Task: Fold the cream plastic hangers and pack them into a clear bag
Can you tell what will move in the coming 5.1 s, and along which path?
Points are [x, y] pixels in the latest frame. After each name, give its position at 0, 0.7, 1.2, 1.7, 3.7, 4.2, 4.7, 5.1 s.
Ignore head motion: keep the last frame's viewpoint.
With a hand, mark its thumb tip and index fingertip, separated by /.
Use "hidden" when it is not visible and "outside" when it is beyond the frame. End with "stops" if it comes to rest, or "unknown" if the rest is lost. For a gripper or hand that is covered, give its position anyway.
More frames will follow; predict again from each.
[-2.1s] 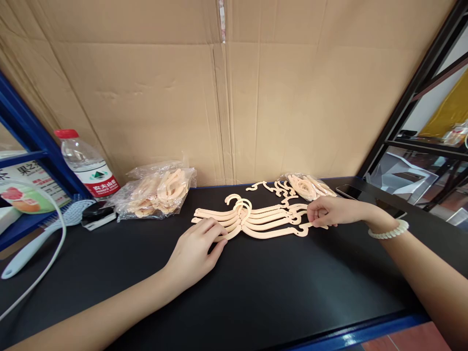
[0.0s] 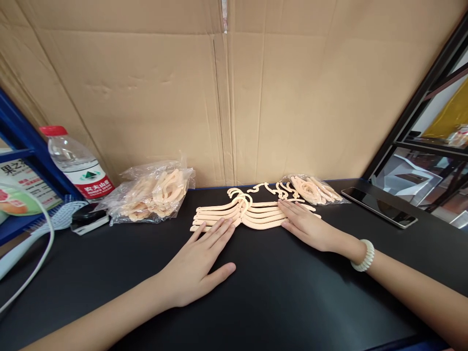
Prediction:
cream hanger end piece: hidden hidden hidden hidden [292, 189] [294, 186] [288, 183] [283, 180]
left hand: [232, 265]/[239, 227] [218, 239]/[220, 210] [210, 227]/[217, 209] [209, 227]/[217, 210] [197, 222]/[203, 212] [191, 218]/[196, 213] [186, 221]/[194, 217] [183, 222]/[194, 219]

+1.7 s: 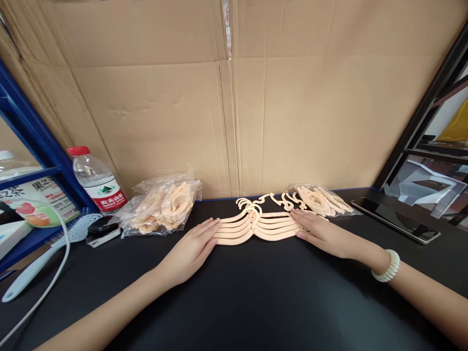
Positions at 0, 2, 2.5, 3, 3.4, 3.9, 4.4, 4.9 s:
cream hanger end piece: hidden [298, 201] [300, 198] [294, 195] [289, 192] [261, 163] [186, 261] [181, 243]
left hand: [216, 239]/[224, 222] [204, 234]/[210, 224] [199, 231]/[203, 226] [193, 234]/[202, 229] [191, 234]/[201, 231] [208, 239]/[212, 229] [224, 255]/[221, 257] [211, 239]/[209, 238]

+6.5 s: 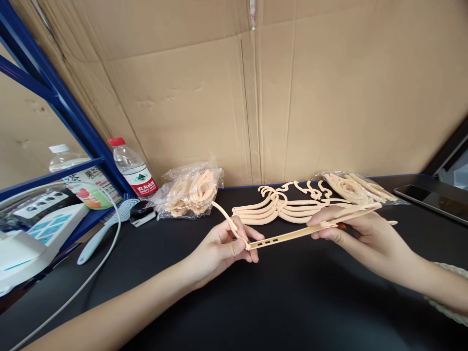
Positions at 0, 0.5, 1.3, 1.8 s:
cream plastic folding hanger: [322, 227] [323, 235] [312, 214] [295, 229]
cream hanger end piece: [232, 225] [231, 226] [226, 233] [220, 239]
left hand: [250, 240]/[245, 243] [254, 242]/[243, 242] [252, 232]/[244, 239] [278, 309]/[290, 309]
right hand: [318, 232]/[312, 233] [320, 240]/[312, 242] [304, 215]/[306, 221] [292, 227]/[297, 225]

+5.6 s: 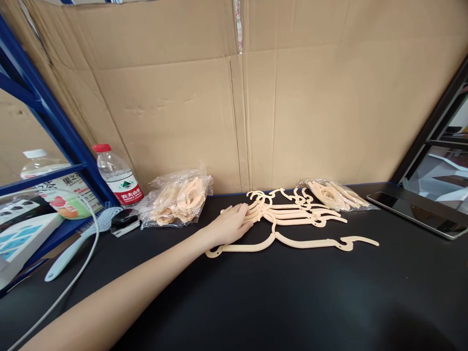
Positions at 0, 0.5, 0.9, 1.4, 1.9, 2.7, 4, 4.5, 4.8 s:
cream plastic folding hanger: [263, 214] [263, 214] [263, 214] [263, 214] [263, 214] [263, 214] [262, 211] [288, 185] [297, 194]
cream hanger end piece: [297, 196] [297, 196] [297, 196] [296, 198] [301, 198] [255, 205] [202, 199] [201, 200] [206, 207]
left hand: [253, 221]/[246, 222] [253, 223]/[245, 222] [244, 232]/[246, 221] [232, 227]/[234, 220] [232, 229]/[236, 221] [261, 239]/[262, 226] [223, 202]/[216, 205] [224, 206]/[219, 209] [229, 216]/[222, 219]

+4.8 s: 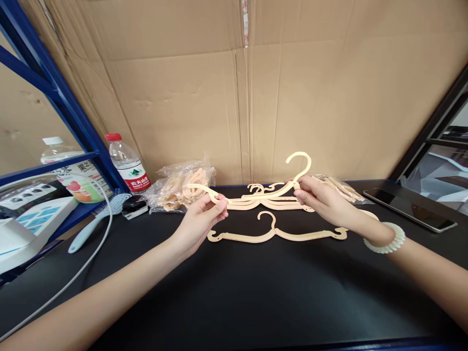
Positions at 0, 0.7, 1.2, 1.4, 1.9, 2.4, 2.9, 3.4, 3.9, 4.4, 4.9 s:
cream plastic folding hanger: [273, 231] [273, 231] [273, 231] [273, 231] [273, 231] [273, 231] [273, 231] [273, 231] [271, 222] [270, 216] [270, 215]
cream plastic folding hanger: [294, 184] [293, 196] [290, 200] [289, 203] [287, 201] [294, 186] [276, 216] [273, 233] [276, 229] [272, 221] [272, 221]
cream hanger end piece: [212, 235] [212, 235] [212, 235] [212, 235] [212, 235] [212, 235] [212, 235] [212, 235] [213, 222] [217, 210] [218, 214]
cream hanger end piece: [210, 192] [219, 198] [221, 202] [220, 201] [208, 201] [217, 207] [204, 248] [203, 250] [204, 235] [207, 221] [213, 223]
left hand: [231, 201]/[224, 204] [239, 212]/[228, 215] [240, 218]/[229, 218] [240, 220]/[227, 219] [235, 213]/[222, 214] [234, 208]/[234, 210] [268, 300]/[284, 303] [253, 257]/[264, 262] [243, 240]/[251, 243] [233, 229]/[246, 232] [219, 228]/[226, 215]
right hand: [296, 190]/[303, 198] [295, 198]/[300, 212] [294, 203]/[291, 211] [293, 205]/[292, 215] [289, 209]/[290, 218] [294, 188]/[293, 188] [279, 213]/[286, 225] [277, 233]/[279, 237] [309, 236]/[307, 231] [305, 222]/[307, 221] [328, 223]/[317, 215]

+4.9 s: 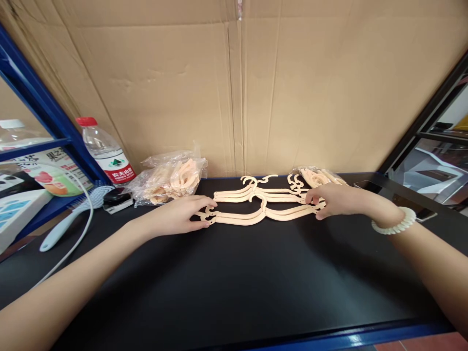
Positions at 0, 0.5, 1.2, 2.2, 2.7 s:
left hand: [210, 222]/[217, 209] [209, 218]/[210, 219] [203, 220]/[209, 218] [202, 221]/[206, 218] [186, 199]/[193, 202]
right hand: [319, 215]/[309, 207] [336, 217]/[323, 208] [330, 219]/[321, 205] [329, 218]/[318, 205] [320, 192]/[322, 192]

